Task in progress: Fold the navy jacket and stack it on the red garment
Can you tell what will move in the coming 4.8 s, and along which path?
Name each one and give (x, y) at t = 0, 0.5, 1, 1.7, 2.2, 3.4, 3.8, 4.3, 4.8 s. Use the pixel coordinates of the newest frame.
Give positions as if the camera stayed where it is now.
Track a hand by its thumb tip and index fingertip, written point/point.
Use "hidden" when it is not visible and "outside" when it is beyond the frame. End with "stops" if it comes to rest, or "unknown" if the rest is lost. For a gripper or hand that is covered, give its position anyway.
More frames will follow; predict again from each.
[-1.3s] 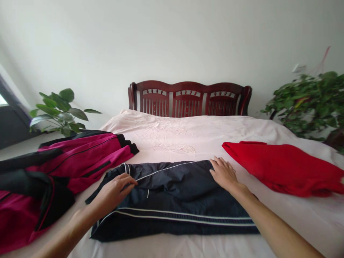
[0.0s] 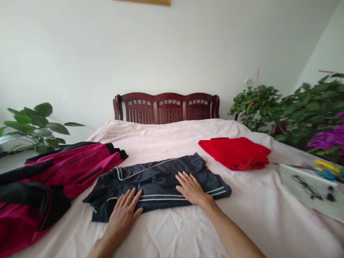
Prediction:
left hand: (139, 206)/(141, 191) (139, 206)/(141, 191) (137, 200)/(140, 191) (128, 180)/(130, 181) (121, 178)/(126, 177) (154, 181)/(154, 172) stops
right hand: (177, 186)/(176, 176) (185, 185)/(183, 177) (187, 185)/(183, 178) (169, 182)/(165, 183) (172, 188)/(164, 188) (171, 184)/(165, 185) (172, 181)/(169, 180) (173, 181)/(169, 180) (176, 185)/(169, 180)

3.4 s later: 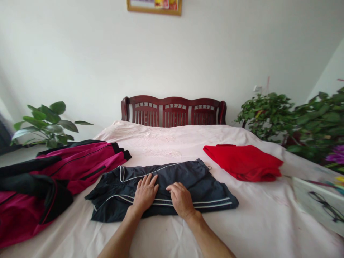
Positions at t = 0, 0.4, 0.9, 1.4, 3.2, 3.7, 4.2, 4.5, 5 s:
navy jacket with white stripes: (163, 188) (163, 188) (164, 189) (165, 189) (164, 189) (168, 188) (164, 185) (159, 186) (141, 193)
left hand: (156, 184)/(157, 175) (156, 184)/(157, 176) (156, 184)/(156, 176) (156, 184)/(157, 176) (156, 184)/(157, 176) (158, 185)/(164, 178) (185, 185)/(183, 174) (179, 173)/(177, 168) (143, 165)/(155, 169)
right hand: (173, 189)/(167, 190) (175, 186)/(171, 184) stops

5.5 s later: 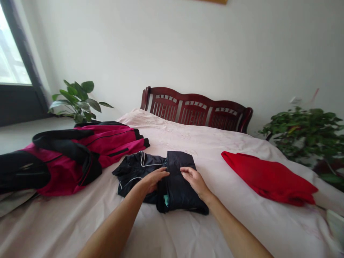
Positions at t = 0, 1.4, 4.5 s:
left hand: (169, 175)/(168, 169) (176, 185)/(175, 184) (160, 156)/(161, 162)
right hand: (181, 172)/(179, 169) (181, 187)/(177, 183) (168, 172)/(172, 162)

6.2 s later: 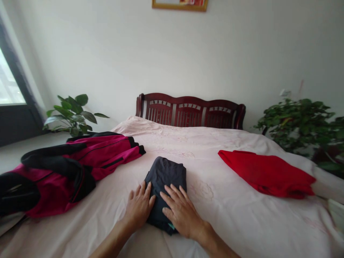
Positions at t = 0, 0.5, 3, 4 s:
navy jacket with white stripes: (166, 192) (166, 193) (251, 160) (251, 160)
right hand: (163, 206)/(159, 192) (179, 176)/(180, 174) (212, 185)/(209, 178) (205, 189)/(202, 183)

